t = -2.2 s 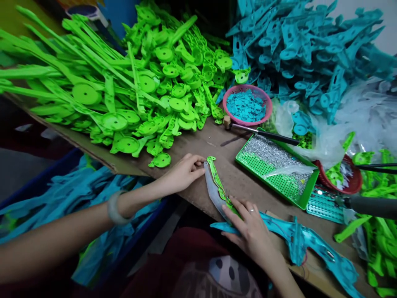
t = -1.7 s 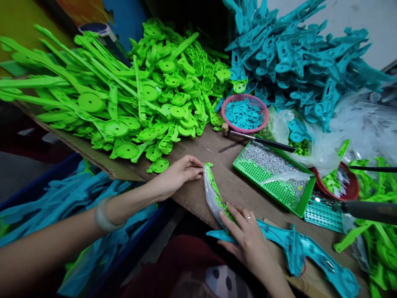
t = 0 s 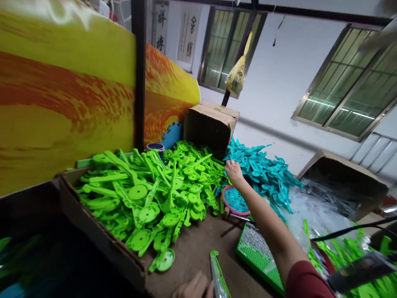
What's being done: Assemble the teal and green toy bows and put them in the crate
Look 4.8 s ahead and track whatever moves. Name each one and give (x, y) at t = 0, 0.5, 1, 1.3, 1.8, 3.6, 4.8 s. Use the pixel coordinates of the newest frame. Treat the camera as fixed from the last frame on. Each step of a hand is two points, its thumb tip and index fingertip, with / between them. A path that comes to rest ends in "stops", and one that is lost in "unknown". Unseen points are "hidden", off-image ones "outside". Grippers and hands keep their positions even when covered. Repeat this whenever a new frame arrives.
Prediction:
green plastic limb cover with round end: hidden (246, 251) (240, 294) outside (231, 297) (221, 261) (290, 293)
right hand: (221, 171)/(222, 168) (280, 276)/(244, 288) outside outside outside (212, 259)/(220, 289) outside

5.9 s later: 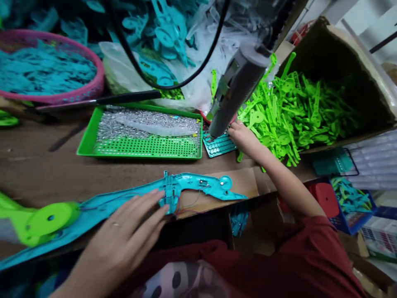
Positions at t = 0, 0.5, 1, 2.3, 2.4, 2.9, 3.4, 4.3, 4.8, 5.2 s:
left hand: (155, 223)/(173, 205) (203, 196)/(203, 184) (196, 192)/(194, 187) (193, 193)/(194, 188) (194, 193)/(194, 189) (197, 208)/(198, 195) (196, 211)/(203, 197) (192, 194)/(197, 183) (191, 196)/(189, 183) (188, 196)/(188, 184)
right hand: (230, 134)/(229, 136) (230, 153)/(227, 155) (205, 183)/(205, 184) (222, 184)/(224, 184) (222, 185)/(224, 184) (222, 188)/(223, 184) (223, 188)/(222, 184) (206, 169)/(202, 171) (215, 192)/(217, 190) (212, 190)/(215, 189)

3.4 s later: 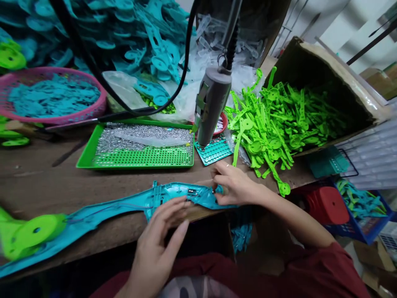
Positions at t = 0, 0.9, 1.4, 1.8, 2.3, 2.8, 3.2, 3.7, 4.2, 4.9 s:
gray electric screwdriver: (212, 103) (212, 103) (212, 103) (212, 103) (212, 103) (209, 90) (188, 151) (194, 163) (217, 163) (237, 113)
left hand: (184, 217)/(191, 202) (183, 200)/(187, 190) (183, 204)/(181, 190) (180, 203)/(180, 192) (180, 203)/(179, 192) (179, 202)/(179, 192) (177, 203)/(180, 193) (177, 204)/(181, 193) (180, 191)/(189, 185) (188, 194)/(188, 187)
right hand: (214, 193)/(213, 190) (197, 175)/(193, 178) (207, 199)/(210, 196) (204, 196)/(208, 195) (203, 179)/(201, 180) (207, 121)/(211, 102) (172, 174)/(180, 155) (168, 180)/(180, 159) (183, 172)/(190, 151) (190, 199)/(185, 195)

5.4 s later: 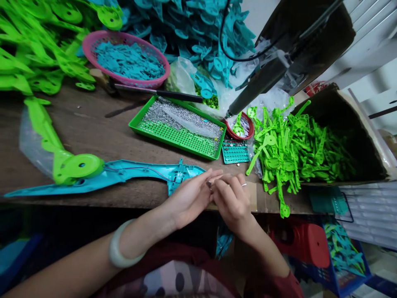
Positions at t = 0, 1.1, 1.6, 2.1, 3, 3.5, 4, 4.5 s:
left hand: (211, 174)/(224, 173) (198, 201)/(202, 187) (201, 192)/(205, 184) (201, 190)/(205, 184) (204, 194)/(213, 183) (202, 196)/(209, 187) (199, 195)/(214, 184) (203, 196)/(211, 186)

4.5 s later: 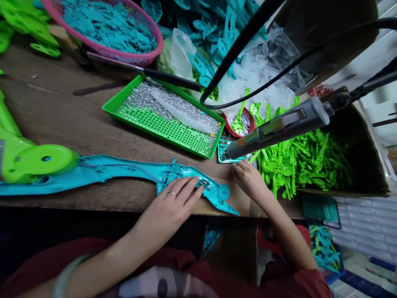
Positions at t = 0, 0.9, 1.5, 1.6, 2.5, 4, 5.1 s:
teal toy bow body: (148, 171) (148, 171) (148, 171) (148, 171) (141, 176) (154, 172) (154, 172)
gray electric screwdriver: (279, 128) (279, 128) (279, 128) (279, 128) (279, 128) (279, 128) (258, 127)
left hand: (191, 200)/(202, 189) (205, 211)/(211, 193) (182, 190)/(186, 179) (182, 191)/(186, 180) (97, 191)/(114, 174) (135, 183)/(149, 167) (86, 191)/(103, 168)
right hand: (235, 172)/(233, 175) (220, 197)/(211, 191) (204, 191)/(206, 191) (203, 190)/(207, 192) (197, 191)/(200, 191) (293, 149)/(291, 135) (208, 95)/(219, 95)

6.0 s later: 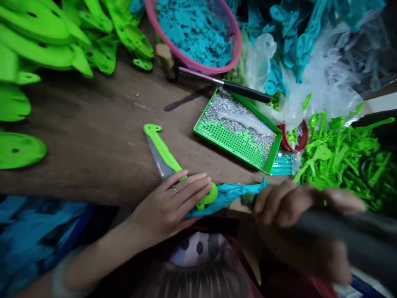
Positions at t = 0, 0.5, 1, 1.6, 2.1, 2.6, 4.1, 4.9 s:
gray electric screwdriver: (335, 232) (354, 199) (371, 170) (320, 140) hidden hidden (315, 134) hidden
left hand: (199, 210)/(213, 188) (195, 207)/(209, 192) (218, 218)/(226, 197) (213, 221)/(224, 205) (211, 229)/(221, 215) (210, 228)/(221, 215) (210, 228)/(222, 207) (212, 231)/(220, 210)

